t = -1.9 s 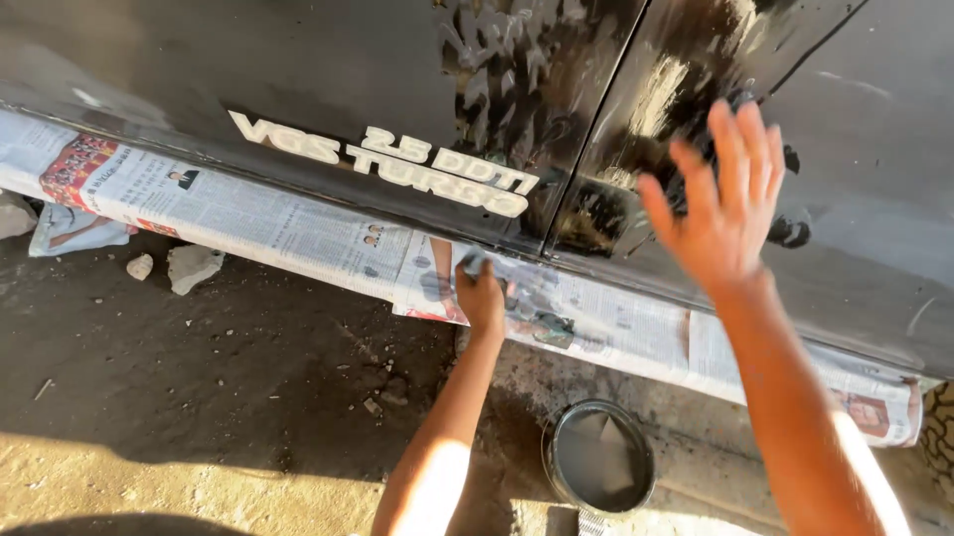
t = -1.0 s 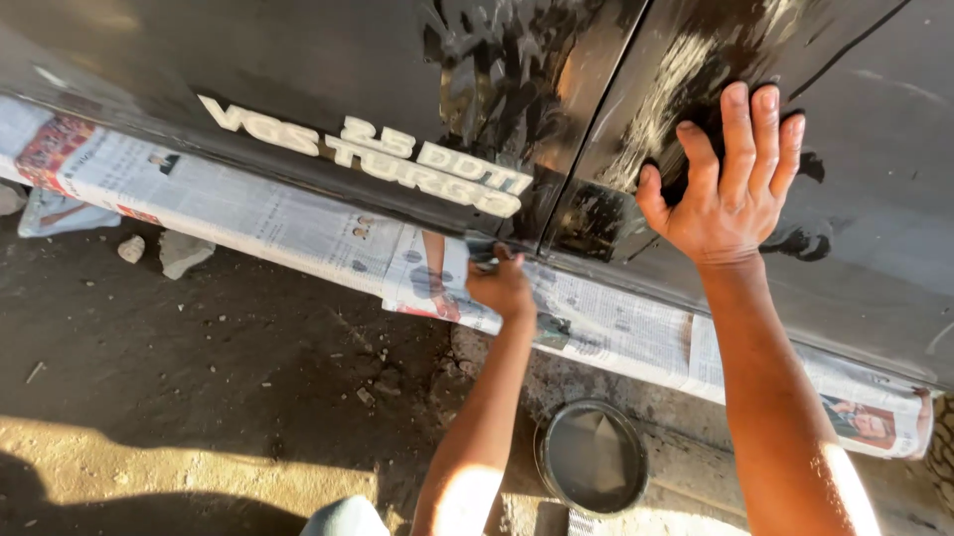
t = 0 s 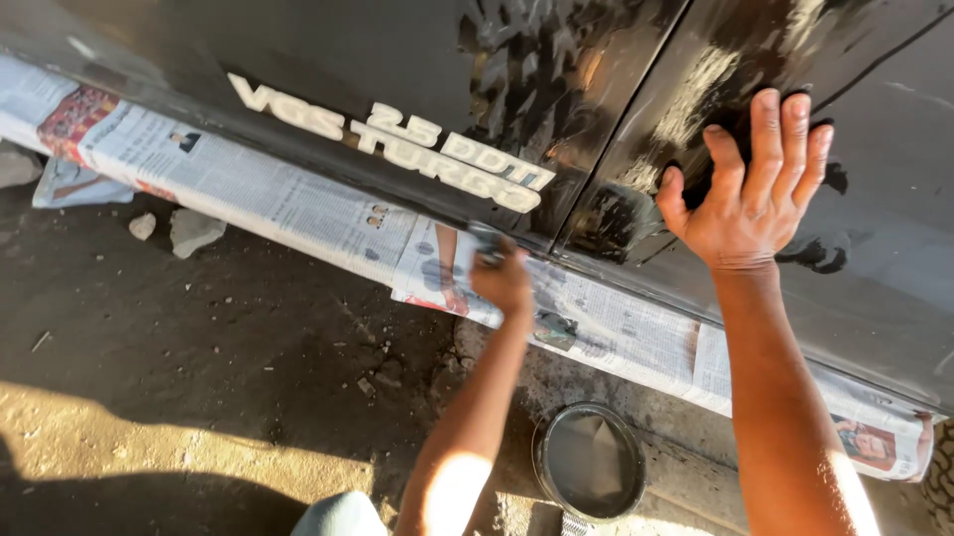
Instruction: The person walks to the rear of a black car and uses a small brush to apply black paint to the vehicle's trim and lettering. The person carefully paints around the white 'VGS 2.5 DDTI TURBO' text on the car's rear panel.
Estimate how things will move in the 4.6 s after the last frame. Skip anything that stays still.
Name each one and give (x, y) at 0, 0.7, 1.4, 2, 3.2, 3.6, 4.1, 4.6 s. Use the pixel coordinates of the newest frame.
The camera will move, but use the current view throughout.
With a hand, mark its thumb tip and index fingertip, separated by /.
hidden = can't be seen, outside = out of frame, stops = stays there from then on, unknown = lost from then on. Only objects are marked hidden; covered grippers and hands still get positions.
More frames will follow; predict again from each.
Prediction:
folded dark gray sandpaper piece: (487, 244) (582, 442) (571, 434) (437, 269) (519, 275) (507, 263) (454, 245) (520, 271)
left hand: (520, 245)/(521, 252) (581, 444)/(574, 440) (563, 438)/(562, 430) (441, 269)/(441, 271) (523, 258)/(521, 265) (512, 251)/(509, 254) (484, 240)/(484, 241) (533, 265)/(516, 256)

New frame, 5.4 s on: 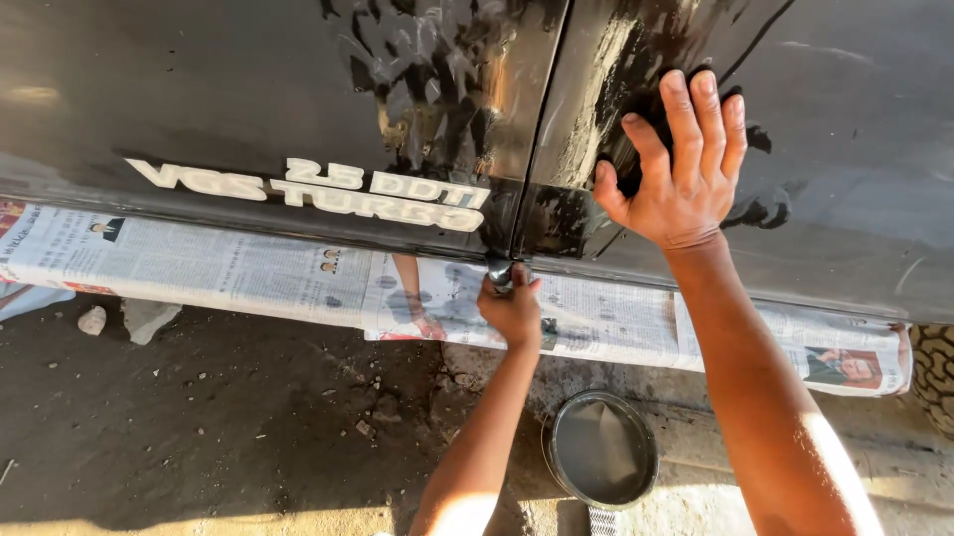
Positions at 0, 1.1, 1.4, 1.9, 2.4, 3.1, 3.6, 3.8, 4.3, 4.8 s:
folded dark gray sandpaper piece: (504, 277) (505, 276) (554, 281) (554, 283) (425, 275) (450, 269) (503, 250) (509, 265) (447, 270) (488, 277)
left hand: (511, 267)/(505, 266) (514, 265)/(510, 266) (556, 283)/(486, 255) (561, 284)/(491, 260) (458, 269)/(457, 272) (465, 260)/(462, 261) (506, 251)/(501, 247) (505, 261)/(503, 246) (458, 255)/(461, 262) (489, 257)/(491, 265)
right hand: (613, 161)/(634, 116) (584, 180)/(614, 112) (582, 180)/(611, 114) (577, 181)/(606, 115) (579, 184)/(610, 117) (576, 182)/(605, 117) (588, 184)/(616, 119) (584, 182)/(616, 119) (585, 188)/(620, 134) (588, 189)/(614, 137)

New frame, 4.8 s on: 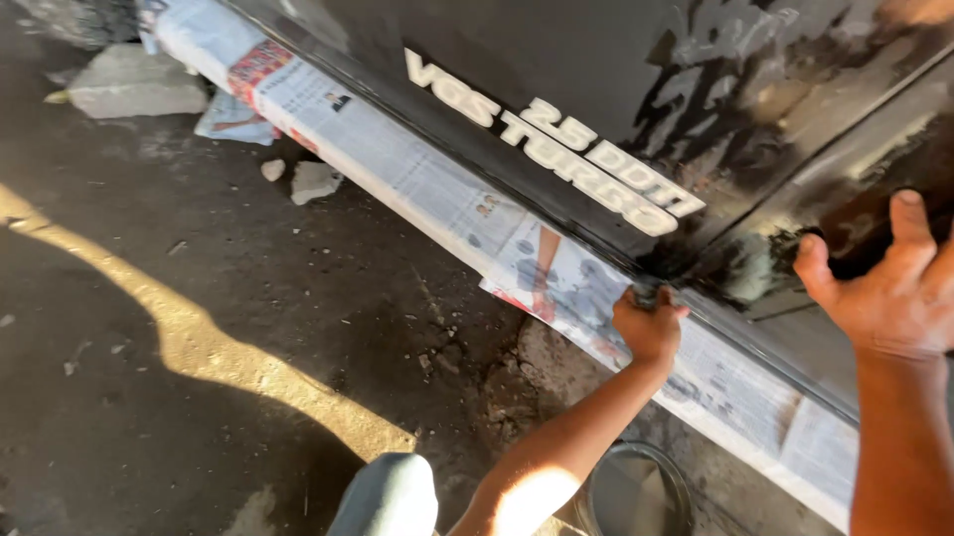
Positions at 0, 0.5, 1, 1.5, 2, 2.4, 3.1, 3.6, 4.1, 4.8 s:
folded dark gray sandpaper piece: (645, 296) (616, 282) (555, 243) (655, 303) (621, 319) (626, 288) (656, 310) (614, 298) (648, 309) (620, 276)
left hand: (657, 278)/(654, 287) (630, 276)/(628, 273) (576, 241)/(574, 241) (668, 309)/(601, 251) (639, 320)/(638, 314) (624, 267)/(622, 275) (666, 296)/(660, 300) (611, 307)/(617, 301) (570, 304)/(577, 273) (556, 280)/(551, 226)
right hand: (833, 261)/(908, 222) (817, 251)/(899, 205) (810, 247)/(890, 200) (817, 246)/(897, 200) (833, 256)/(904, 201) (816, 248)/(897, 201) (831, 252)/(904, 204) (707, 281)/(759, 256) (660, 292)/(668, 290) (613, 264)/(626, 280)

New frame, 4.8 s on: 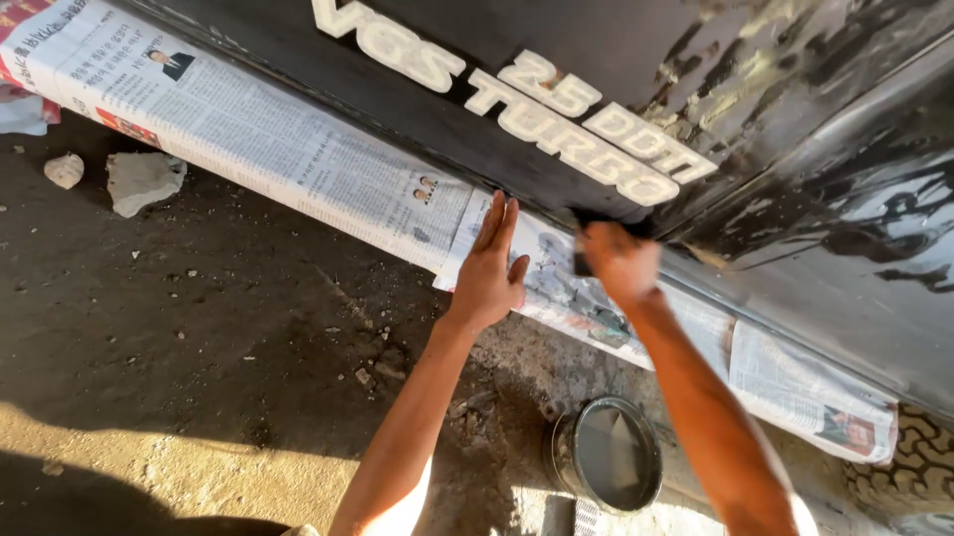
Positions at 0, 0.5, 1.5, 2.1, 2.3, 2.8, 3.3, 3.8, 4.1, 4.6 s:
folded dark gray sandpaper piece: (590, 243) (550, 238) (580, 250) (602, 260) (556, 237) (580, 244) (701, 308) (666, 300) (655, 264) (655, 272)
left hand: (524, 259)/(512, 201) (525, 259)/(514, 191) (510, 260)/(525, 194) (502, 259)/(524, 194) (506, 256)/(524, 198) (511, 243)/(523, 200) (630, 298)/(618, 244) (586, 256)/(577, 215) (583, 273)/(576, 216) (585, 287)/(585, 223)
right hand: (580, 231)/(598, 246) (563, 227)/(571, 233) (570, 224)/(590, 242) (598, 238)/(612, 253) (568, 224)/(584, 238) (597, 242)/(599, 243) (692, 291)/(705, 292) (668, 285)/(675, 274) (636, 249)/(660, 269) (643, 247)/(667, 275)

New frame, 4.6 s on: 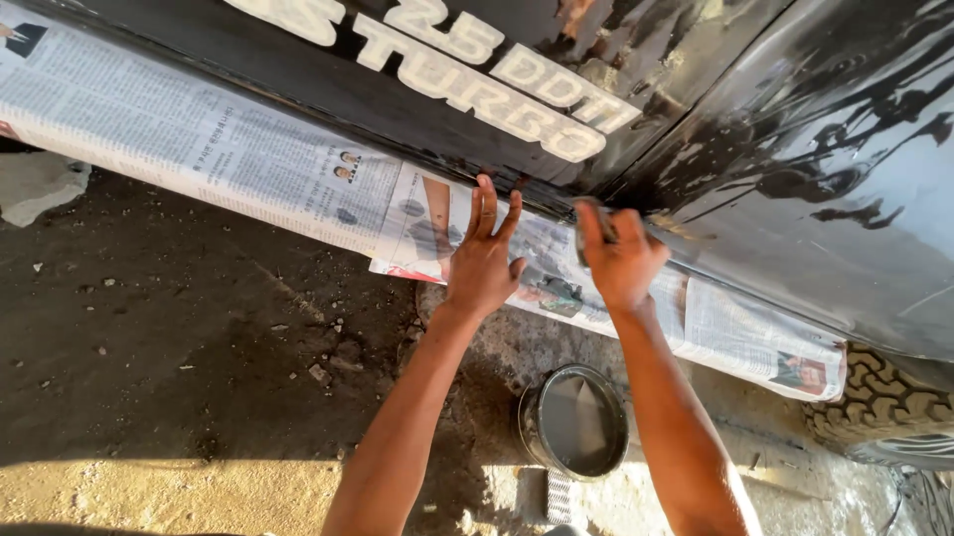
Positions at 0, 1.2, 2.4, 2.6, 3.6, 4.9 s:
folded dark gray sandpaper piece: (592, 232) (577, 230) (456, 163) (429, 161) (386, 202) (333, 121)
left hand: (525, 255)/(516, 186) (510, 251)/(514, 191) (370, 205)/(366, 187) (373, 207)/(370, 188) (382, 204)/(395, 189) (383, 122)/(313, 118)
right hand: (578, 207)/(603, 234) (571, 225)/(592, 230) (445, 159)/(475, 180) (414, 156)/(446, 174) (676, 112)/(731, 62) (692, 140)/(736, 105)

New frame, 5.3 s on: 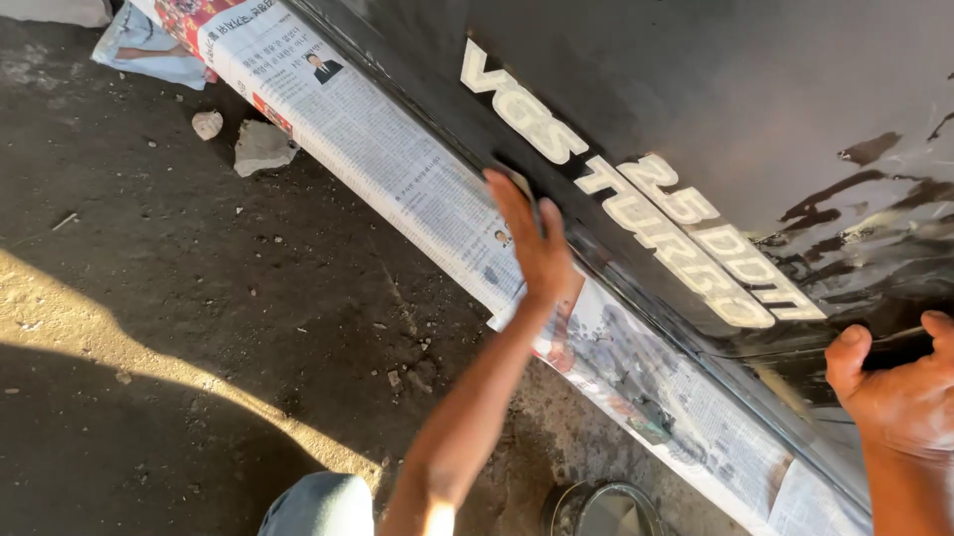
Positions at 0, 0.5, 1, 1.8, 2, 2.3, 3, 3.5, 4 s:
folded dark gray sandpaper piece: (523, 197) (591, 256) (633, 282) (555, 231) (561, 233) (610, 291) (530, 221) (610, 283) (618, 291)
left hand: (564, 216)/(509, 190) (606, 256)/(557, 221) (628, 263)/(571, 225) (576, 237)/(530, 203) (573, 232)/(524, 199) (603, 273)/(561, 229) (544, 236)/(512, 200) (577, 279)/(556, 232) (602, 289)/(572, 237)
right hand: (863, 347)/(926, 335) (858, 321)/(923, 311) (871, 313)/(938, 304) (841, 327)/(916, 315) (844, 332)/(915, 319) (845, 331)/(915, 318) (845, 326)/(916, 311) (849, 331)/(919, 313) (846, 335)/(911, 317)

